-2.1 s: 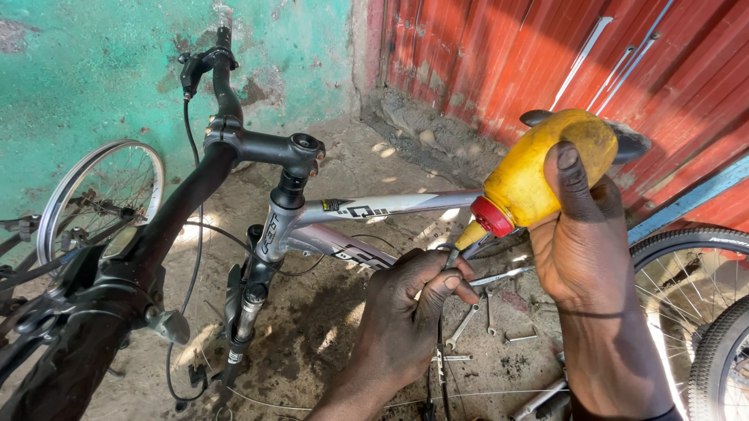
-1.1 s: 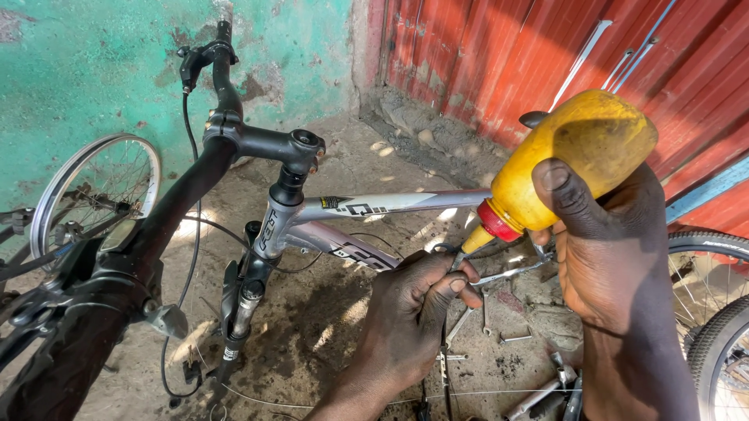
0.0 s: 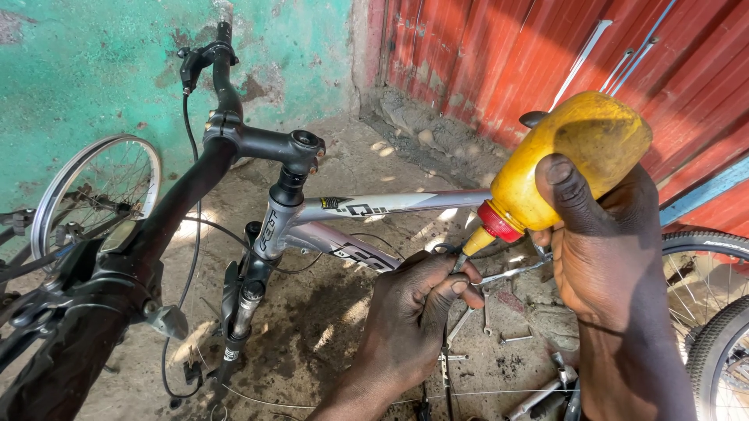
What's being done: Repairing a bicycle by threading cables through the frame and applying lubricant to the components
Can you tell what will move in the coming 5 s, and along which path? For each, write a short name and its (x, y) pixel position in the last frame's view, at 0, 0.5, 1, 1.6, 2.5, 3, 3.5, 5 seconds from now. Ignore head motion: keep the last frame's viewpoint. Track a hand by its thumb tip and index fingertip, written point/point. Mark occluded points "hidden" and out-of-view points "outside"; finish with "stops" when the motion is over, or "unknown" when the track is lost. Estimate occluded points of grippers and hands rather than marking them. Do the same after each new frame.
yellow oil bottle with red cap: (562, 165) (563, 167) (566, 168) (566, 170) (559, 170) (559, 171) (546, 187) hidden
black cable housing: (446, 345) (447, 347) (448, 347) (449, 347) (448, 348) (447, 350) (434, 348) (328, 342)
left hand: (458, 284)/(476, 283) (463, 285)/(477, 286) (464, 287)/(478, 293) (463, 288)/(479, 294) (461, 290)/(477, 289) (462, 291)/(476, 291) (442, 280)/(461, 268) (320, 302)/(336, 299)
right hand: (555, 169)/(553, 136) (561, 165)/(556, 142) (561, 160)/(558, 140) (561, 164)/(554, 141) (555, 162)/(550, 142) (551, 165)/(548, 133) (600, 159)/(541, 129) (435, 343)/(428, 346)

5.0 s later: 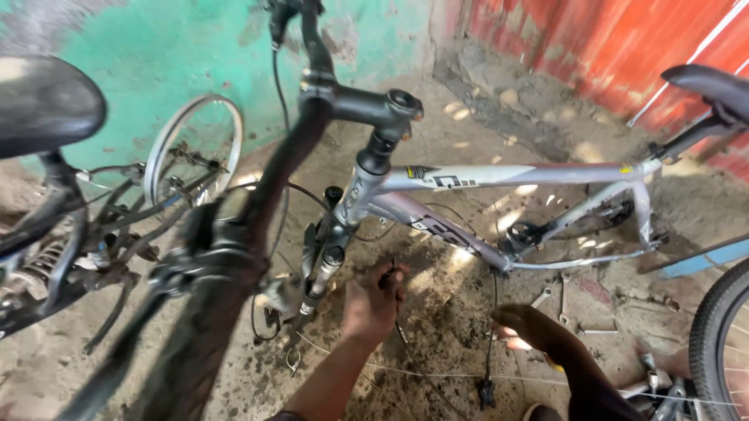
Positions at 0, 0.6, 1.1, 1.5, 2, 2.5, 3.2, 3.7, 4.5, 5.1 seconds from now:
black cable housing: (396, 306) (426, 317) (436, 304) (436, 307) (457, 290) (431, 283) (447, 282) (445, 362) (600, 243) (471, 302)
thin steel inner cable: (421, 374) (421, 374) (421, 374) (421, 374) (348, 389) (298, 400) (334, 296) (404, 329) (521, 272) (437, 258)
left hand: (389, 268)/(404, 266) (390, 264)/(404, 263) (417, 276)/(414, 258) (426, 277)/(416, 243) (358, 242)/(354, 232) (221, 226)/(257, 202) (378, 283)/(394, 282) (313, 219)/(333, 217) (294, 207)/(319, 215) (419, 275)/(420, 271)
right hand: (498, 316)/(488, 318) (451, 344)/(438, 354) (466, 327)/(450, 324) (458, 331)/(445, 327) (472, 316)/(451, 307) (458, 313)/(432, 300) (450, 306)/(435, 295) (435, 308)/(426, 311) (563, 234)/(564, 245) (455, 304)/(451, 305)

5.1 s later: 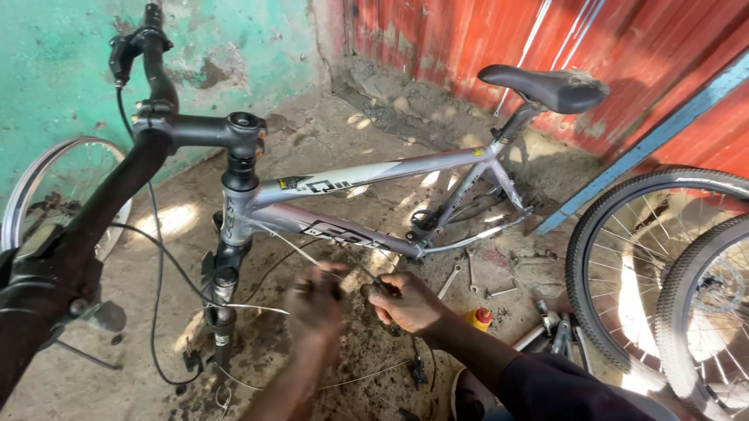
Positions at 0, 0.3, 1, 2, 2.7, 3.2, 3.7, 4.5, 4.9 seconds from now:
black cable housing: (384, 290) (434, 244) (366, 284) (442, 223) (385, 265) (234, 226) (279, 235) (301, 251) (306, 237)
thin steel inner cable: (298, 250) (320, 246) (286, 268) (350, 230) (279, 280) (254, 281) (254, 282) (291, 289) (258, 281)
left hand: (327, 274)/(326, 270) (239, 241)/(250, 246) (340, 294)/(343, 288) (226, 232)/(240, 233) (330, 257)/(341, 263) (139, 250)/(163, 237) (90, 247)/(113, 208) (226, 247)/(241, 233) (286, 249)/(323, 249)
right hand: (369, 295)/(368, 297) (404, 249)/(404, 255) (362, 301)/(359, 298) (453, 228)/(454, 239) (376, 278)/(372, 279) (256, 227)/(234, 226) (300, 241)/(297, 246) (313, 269)/(299, 287) (324, 282)/(314, 272)

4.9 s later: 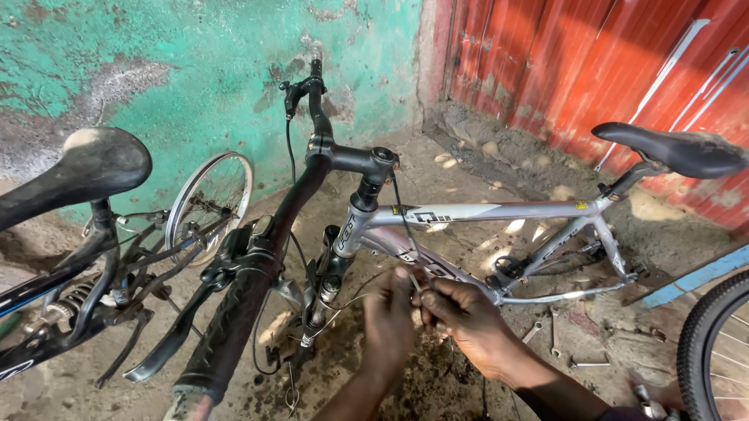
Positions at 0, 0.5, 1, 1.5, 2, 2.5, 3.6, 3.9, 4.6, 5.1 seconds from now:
black cable housing: (415, 263) (491, 333) (453, 285) (412, 277) (425, 273) (445, 314) (395, 258) (407, 288) (402, 259) (421, 274)
thin steel inner cable: (363, 295) (528, 287) (522, 267) (514, 241) (502, 250) (499, 253) (453, 221) (426, 311) (439, 254) (471, 253)
left hand: (403, 270)/(431, 276) (416, 330)/(423, 359) (456, 292)/(451, 307) (413, 291)/(407, 300) (418, 277)/(432, 270) (436, 284)/(458, 302) (407, 263)/(431, 257) (387, 255)/(410, 239) (402, 257)/(409, 244) (435, 275)/(449, 267)
right hand: (426, 304)/(418, 294) (666, 229)/(664, 216) (476, 275)/(463, 263) (699, 218)/(683, 208) (567, 226)/(548, 224) (470, 291)/(466, 276) (507, 243)/(500, 229) (436, 310)/(430, 315) (476, 264)/(460, 257) (503, 264)/(502, 255)

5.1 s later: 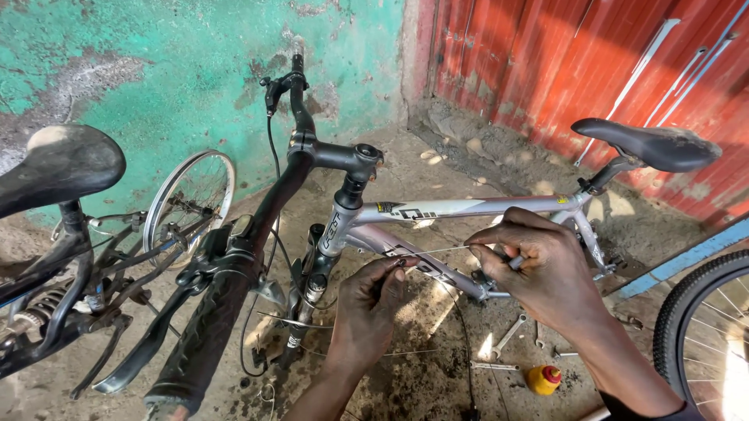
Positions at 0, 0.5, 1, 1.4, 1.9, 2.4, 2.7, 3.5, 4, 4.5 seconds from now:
black cable housing: (392, 271) (391, 269) (395, 273) (420, 292) (424, 298) (441, 309) (433, 310) (431, 309) (429, 312) (400, 368)
thin steel inner cable: (442, 249) (442, 251) (445, 256) (453, 273) (457, 283) (461, 299) (462, 297) (448, 302) (449, 303) (331, 344)
left hand: (406, 272)/(421, 263) (404, 272)/(418, 263) (412, 276)/(423, 266) (431, 295)/(444, 288) (424, 312)/(440, 300) (431, 309)/(445, 314) (431, 316)/(444, 319) (432, 313)/(439, 323) (435, 318)/(445, 320) (454, 345)/(452, 338)
right hand: (474, 260)/(473, 250) (480, 265)/(477, 253) (486, 259)/(483, 249) (487, 270)/(477, 265) (487, 270)/(485, 268) (467, 300)/(461, 293) (476, 297)/(472, 293) (452, 309)/(453, 298) (447, 301)/(459, 301) (475, 344)/(470, 345)

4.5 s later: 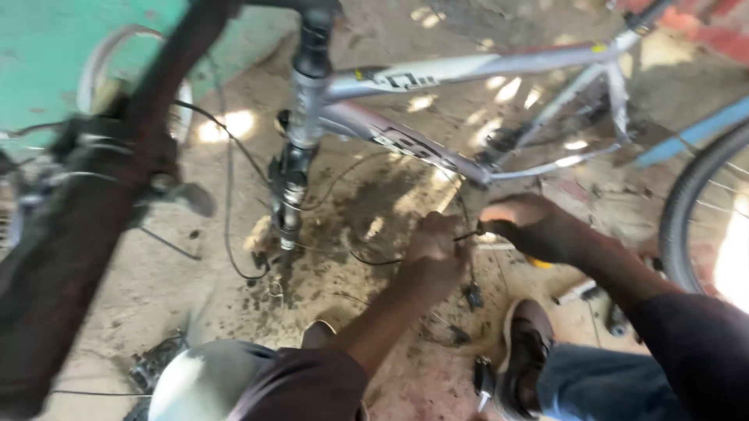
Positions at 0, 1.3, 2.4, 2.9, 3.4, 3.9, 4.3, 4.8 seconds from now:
thin steel inner cable: (322, 249) (327, 228) stops
dirty white rag: hidden (641, 335) (731, 221) (432, 237) (432, 190) (401, 204) (466, 189) (413, 201)
left hand: (465, 231)/(461, 223) (548, 236)/(536, 244) (559, 204)/(549, 218) (371, 192)/(401, 195) (442, 235)/(429, 228) (403, 183)/(389, 174) (469, 223)/(445, 167) (424, 177)/(419, 172)
right hand: (487, 227)/(480, 228) (609, 249)/(601, 237) (735, 184)/(701, 179) (402, 234)/(414, 192) (414, 168)/(425, 121) (405, 218)/(409, 176) (449, 166)/(449, 123) (441, 182)/(435, 142)

